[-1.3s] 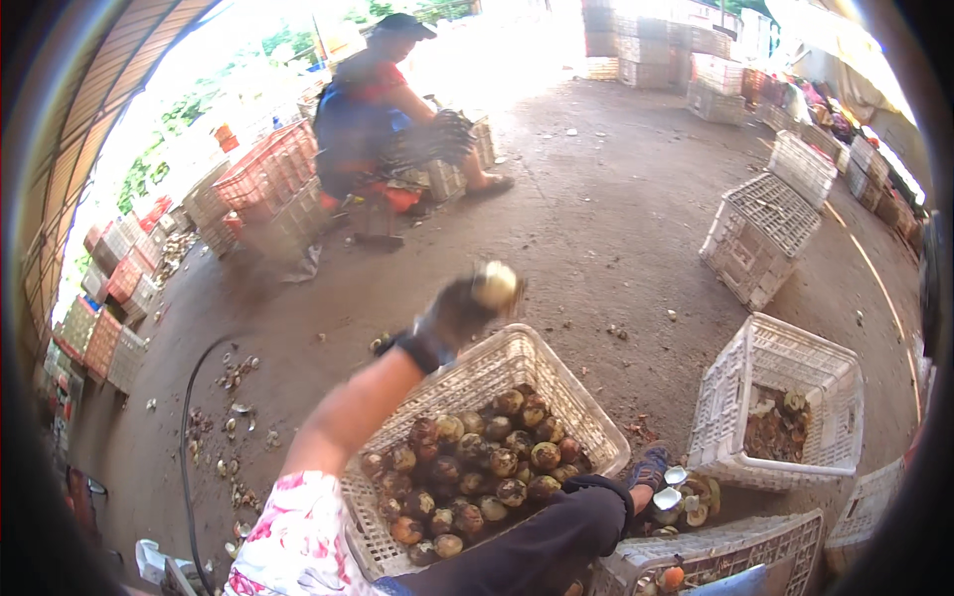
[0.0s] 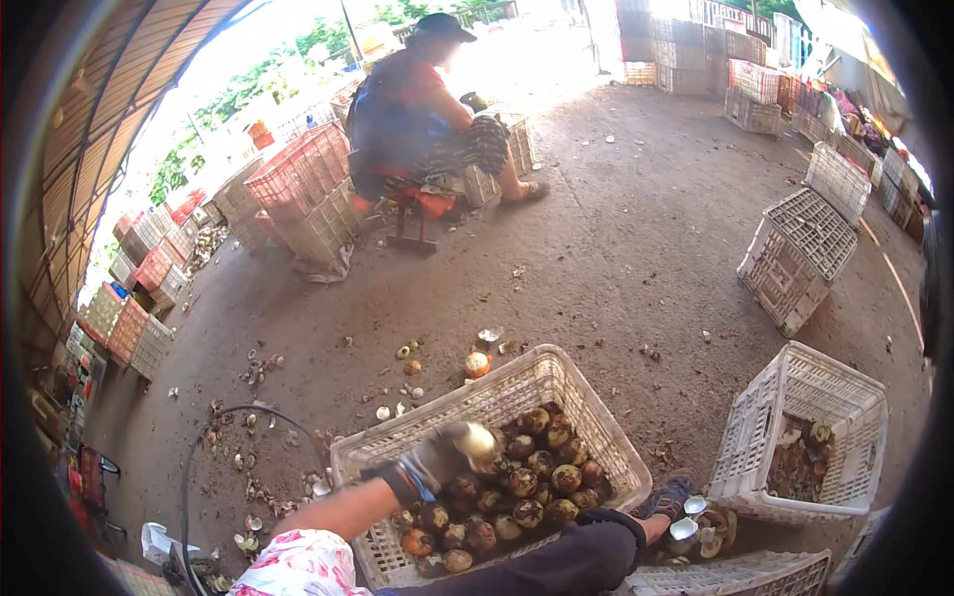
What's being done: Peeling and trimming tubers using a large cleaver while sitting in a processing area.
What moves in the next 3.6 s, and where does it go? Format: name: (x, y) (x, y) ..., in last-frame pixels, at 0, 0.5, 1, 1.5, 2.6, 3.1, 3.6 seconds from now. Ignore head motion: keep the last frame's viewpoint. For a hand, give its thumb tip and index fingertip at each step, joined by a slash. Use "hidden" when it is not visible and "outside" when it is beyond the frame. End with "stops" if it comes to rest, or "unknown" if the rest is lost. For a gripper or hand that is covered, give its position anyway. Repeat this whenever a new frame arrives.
pale round partly peeled tuber: (475, 443) (487, 485) (440, 364) (461, 380) (470, 386) (467, 379) (467, 378)
left hand: (455, 422)/(483, 428) (475, 473)/(498, 479) (435, 356)/(430, 347) (468, 378)/(450, 354) (481, 386)/(462, 363) (478, 384)/(454, 356) (475, 383)/(452, 355)
right hand: outside outside outside (690, 574)/(692, 577) (681, 549)/(681, 548) (676, 533)/(676, 531) (673, 531)/(673, 527)

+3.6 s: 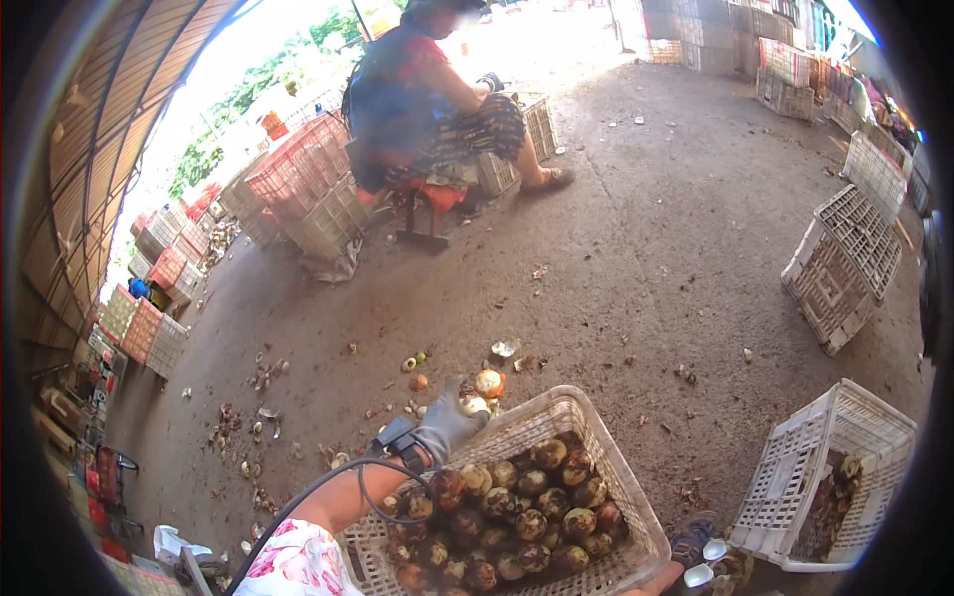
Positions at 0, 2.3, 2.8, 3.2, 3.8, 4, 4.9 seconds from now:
pale round partly peeled tuber: (474, 407) (446, 379) outside hidden outside stops
left hand: (483, 414)/(458, 378) (458, 375)/(455, 362) outside unknown
right hand: (687, 577)/(687, 570) outside outside outside outside outside outside

